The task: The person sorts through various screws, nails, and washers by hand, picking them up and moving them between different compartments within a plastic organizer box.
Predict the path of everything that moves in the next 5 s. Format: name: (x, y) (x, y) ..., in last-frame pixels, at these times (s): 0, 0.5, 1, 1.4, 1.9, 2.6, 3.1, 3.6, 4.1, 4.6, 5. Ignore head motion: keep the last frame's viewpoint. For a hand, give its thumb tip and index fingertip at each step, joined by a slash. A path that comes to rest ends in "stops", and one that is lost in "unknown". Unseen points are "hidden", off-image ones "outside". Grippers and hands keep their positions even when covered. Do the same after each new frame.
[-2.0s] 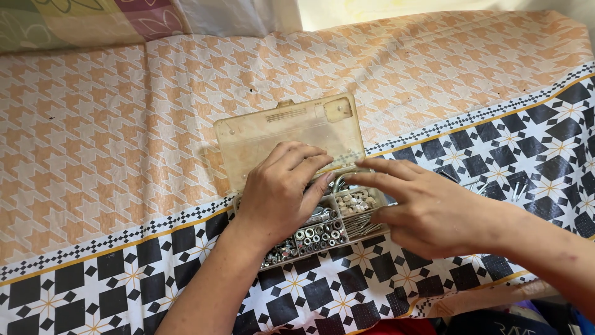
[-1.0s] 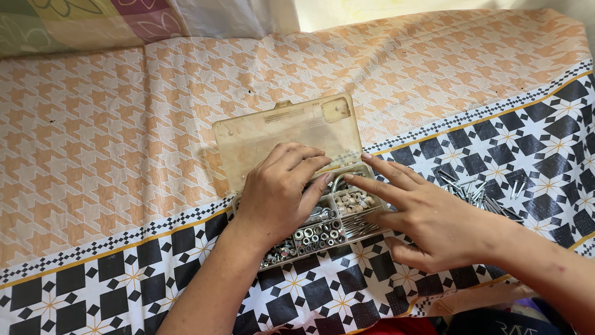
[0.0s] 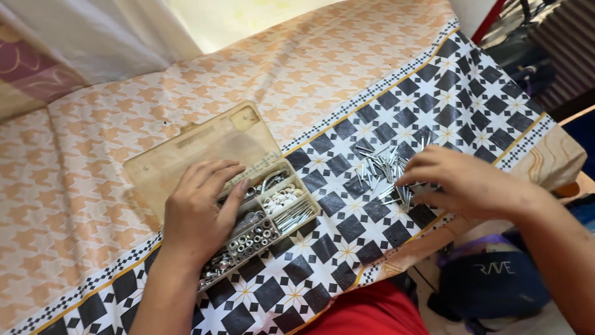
small bunch of silver nails: hidden hidden hidden (376, 166) (362, 172) (247, 193) (241, 191) (236, 200) (235, 201) (237, 194) (238, 184)
left hand: (243, 183)/(240, 167) (245, 181)/(242, 169) (240, 182)/(237, 167) (218, 172)/(213, 161) (200, 173)/(200, 160) (228, 186)/(226, 170) (224, 191)/(230, 172) (245, 201)/(242, 191) (245, 200)/(238, 193) (242, 197)/(233, 190) (228, 184)/(224, 175)
right hand: (409, 202)/(391, 182) (401, 192)/(395, 186) (384, 185)/(375, 173) (370, 176)/(368, 166) (362, 182)/(362, 167) (259, 198)/(247, 194) (251, 197)/(262, 186) (258, 193)/(262, 188) (257, 189)/(259, 185) (254, 187)/(243, 180) (255, 184)/(245, 176)

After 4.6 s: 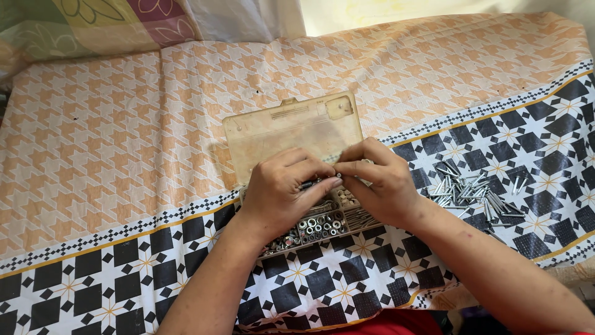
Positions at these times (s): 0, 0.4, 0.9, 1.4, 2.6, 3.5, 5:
small bunch of silver nails: (327, 179) (333, 170) (354, 189) (356, 220) hidden hidden hidden
left hand: (334, 182)/(328, 173) (327, 167)/(325, 157) (323, 164)/(318, 156) (322, 165)/(318, 156) (322, 168)/(318, 159) (285, 138)/(295, 143) (301, 146)/(301, 142)
right hand: (342, 177)/(337, 167) (345, 175)/(342, 164) (363, 192)/(359, 183) (370, 226)/(356, 219) (357, 223)/(347, 223) (380, 223)/(371, 213) (448, 185)/(448, 180)

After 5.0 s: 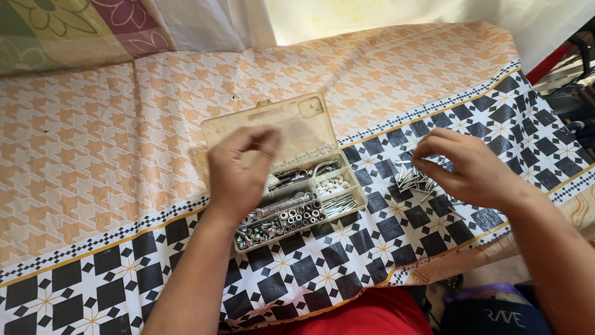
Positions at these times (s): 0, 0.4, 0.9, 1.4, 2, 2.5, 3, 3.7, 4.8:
small bunch of silver nails: (415, 156) (306, 159) (307, 161) (305, 157) (313, 167) (315, 168) (309, 164) (313, 167) (331, 203)
left hand: (278, 138)/(279, 135) (303, 169)/(306, 157) (305, 166)/(300, 157) (300, 162)/(302, 151) (309, 173)/(306, 163) (312, 174)/(314, 163) (307, 171)/(302, 161) (307, 171)/(307, 163) (304, 165)/(302, 152)
right hand: (415, 169)/(415, 164) (314, 170)/(318, 165) (315, 161)/(311, 153) (312, 166)/(310, 160) (318, 166)/(312, 158) (321, 170)/(314, 158) (321, 173)/(313, 158) (328, 173)/(322, 165) (341, 205)/(333, 201)

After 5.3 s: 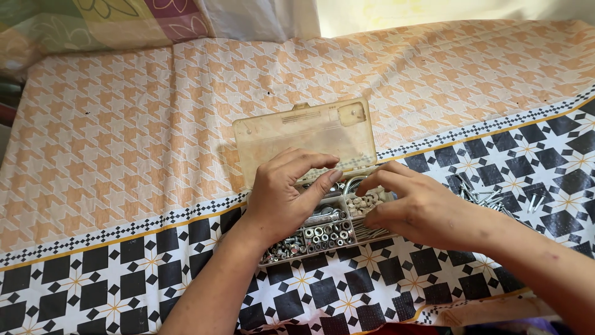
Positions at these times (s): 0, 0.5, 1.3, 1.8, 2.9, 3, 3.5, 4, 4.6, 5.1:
right hand: (384, 228)/(366, 224) (375, 230)/(361, 230) (369, 233)/(358, 227) (389, 251)/(361, 233) (381, 250)/(371, 231) (381, 249)/(374, 231) (378, 251)/(371, 231) (471, 205)/(466, 183) (488, 208)/(481, 194) (498, 196)/(501, 189)

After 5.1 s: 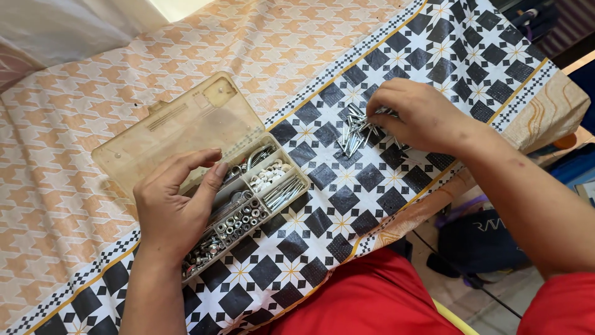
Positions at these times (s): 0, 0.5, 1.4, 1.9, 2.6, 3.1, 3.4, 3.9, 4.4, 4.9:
small bunch of silver nails: (379, 113) (296, 138) (224, 172) (208, 166) (209, 170) (206, 167) (205, 167) (268, 188) hidden hidden
left hand: (219, 166)/(215, 152) (225, 168)/(218, 157) (212, 184)/(211, 171) (201, 174)/(198, 166) (205, 178)/(195, 172) (202, 176)/(189, 160) (204, 178)/(193, 159) (207, 176)/(193, 163) (210, 176)/(199, 165) (212, 177)/(202, 164)
right hand: (374, 121)/(374, 113) (299, 137)/(293, 138) (217, 183)/(231, 169) (217, 165)/(207, 158) (223, 169)/(210, 162) (224, 167)/(218, 160) (222, 169)/(215, 163) (272, 189)/(265, 189) (278, 199)/(277, 198) (278, 196)/(267, 198)

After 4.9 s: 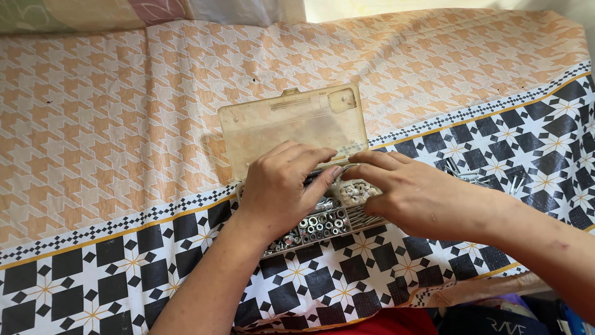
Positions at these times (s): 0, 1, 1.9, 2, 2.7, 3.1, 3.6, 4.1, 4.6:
right hand: (376, 211)/(363, 209) (390, 224)/(393, 219) (391, 230)/(375, 209) (385, 233)/(375, 212) (394, 235)/(386, 223) (392, 235)/(383, 220) (448, 203)/(429, 168) (446, 193)/(441, 185) (446, 184)/(442, 173)

